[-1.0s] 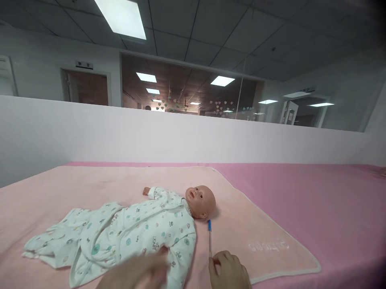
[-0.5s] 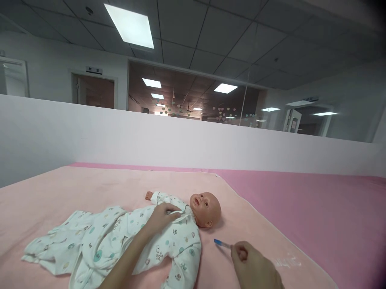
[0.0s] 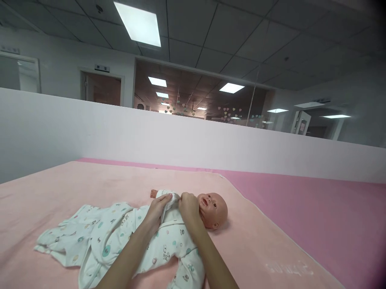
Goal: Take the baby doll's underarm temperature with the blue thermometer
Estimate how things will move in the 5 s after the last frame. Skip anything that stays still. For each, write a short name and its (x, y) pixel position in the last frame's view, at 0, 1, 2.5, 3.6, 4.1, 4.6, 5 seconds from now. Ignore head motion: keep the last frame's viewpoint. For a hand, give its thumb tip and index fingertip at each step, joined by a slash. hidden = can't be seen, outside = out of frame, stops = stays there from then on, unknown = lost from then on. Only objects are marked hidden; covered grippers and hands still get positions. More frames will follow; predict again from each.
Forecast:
left hand: (174, 195)/(176, 196) (164, 206)/(163, 203) (166, 204)/(165, 198) stops
right hand: (185, 198)/(182, 202) (193, 218)/(186, 219) unknown

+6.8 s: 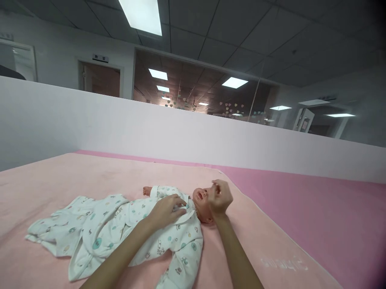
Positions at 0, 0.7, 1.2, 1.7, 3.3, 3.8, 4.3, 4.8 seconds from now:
blue-tipped glass thermometer: hidden hidden (186, 191) (169, 196) (239, 257) stops
left hand: (186, 208)/(187, 207) (172, 187)/(174, 186) (174, 190)/(177, 192) (164, 182)/(163, 191) (191, 213)/(194, 203) (182, 208)/(183, 215) (184, 208)/(191, 205) (182, 206)/(190, 202)
right hand: (215, 188)/(212, 184) (176, 201)/(174, 197) (194, 190)/(191, 183) (189, 192)/(187, 189) (247, 274)/(244, 270) (186, 202)/(178, 200) (189, 210)/(182, 202) (190, 212)/(181, 200)

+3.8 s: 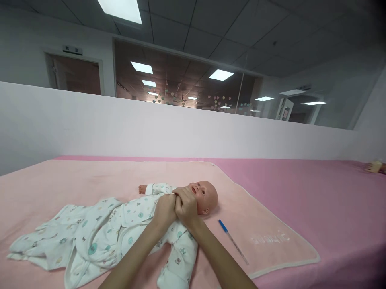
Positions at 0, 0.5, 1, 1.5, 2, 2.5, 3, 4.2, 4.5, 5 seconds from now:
left hand: (177, 204)/(179, 209) (179, 203)/(186, 200) (177, 202)/(185, 197) (178, 205)/(183, 191) (174, 199)/(175, 192) (169, 215)/(171, 206) (166, 211)/(171, 204) (163, 209)/(171, 194) (166, 207)/(170, 197) (153, 222)/(157, 213)
right hand: (181, 197)/(172, 196) (184, 205)/(177, 198) (185, 206)/(176, 196) (185, 205)/(179, 202) (183, 205)/(178, 208) (181, 201)/(175, 194) (171, 206)/(170, 207) (169, 206)/(170, 208) (167, 211)/(166, 206) (166, 211)/(164, 208)

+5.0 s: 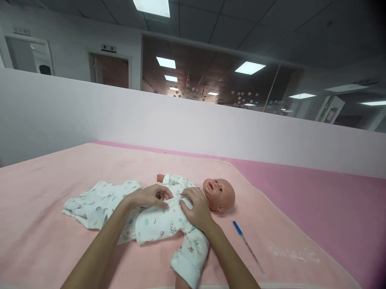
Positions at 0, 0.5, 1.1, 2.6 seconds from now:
left hand: (170, 209)/(174, 201) (165, 214)/(169, 205) (162, 214)/(171, 201) (164, 205)/(164, 205)

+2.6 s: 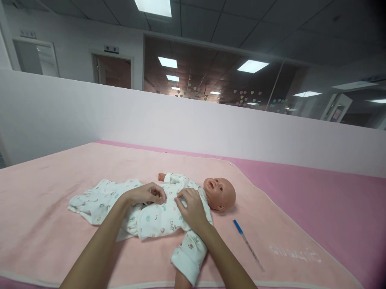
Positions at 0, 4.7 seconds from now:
left hand: (165, 203)/(166, 203) (181, 185)/(181, 190)

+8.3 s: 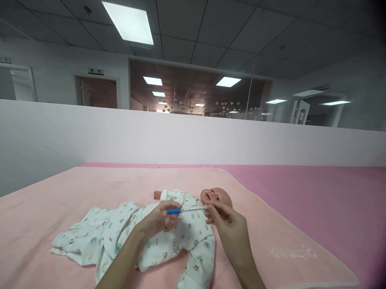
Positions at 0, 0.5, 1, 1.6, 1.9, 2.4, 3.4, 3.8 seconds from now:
blue-tipped glass thermometer: (188, 210) (176, 216) (175, 219) (176, 223) (173, 215) (191, 213) (239, 229) (241, 236)
left hand: (168, 211)/(181, 207) (147, 239)/(163, 221) (147, 231)/(152, 223) (148, 226)/(149, 219) (150, 212)/(152, 209) (158, 186)/(167, 190) (195, 209)/(198, 211) (187, 212)/(192, 213)
right hand: (210, 206)/(207, 204) (201, 205)/(197, 202) (207, 223)/(197, 222) (209, 244)/(196, 243) (200, 233)/(198, 228) (209, 192)/(213, 194) (239, 229)/(233, 227) (196, 198)/(190, 199)

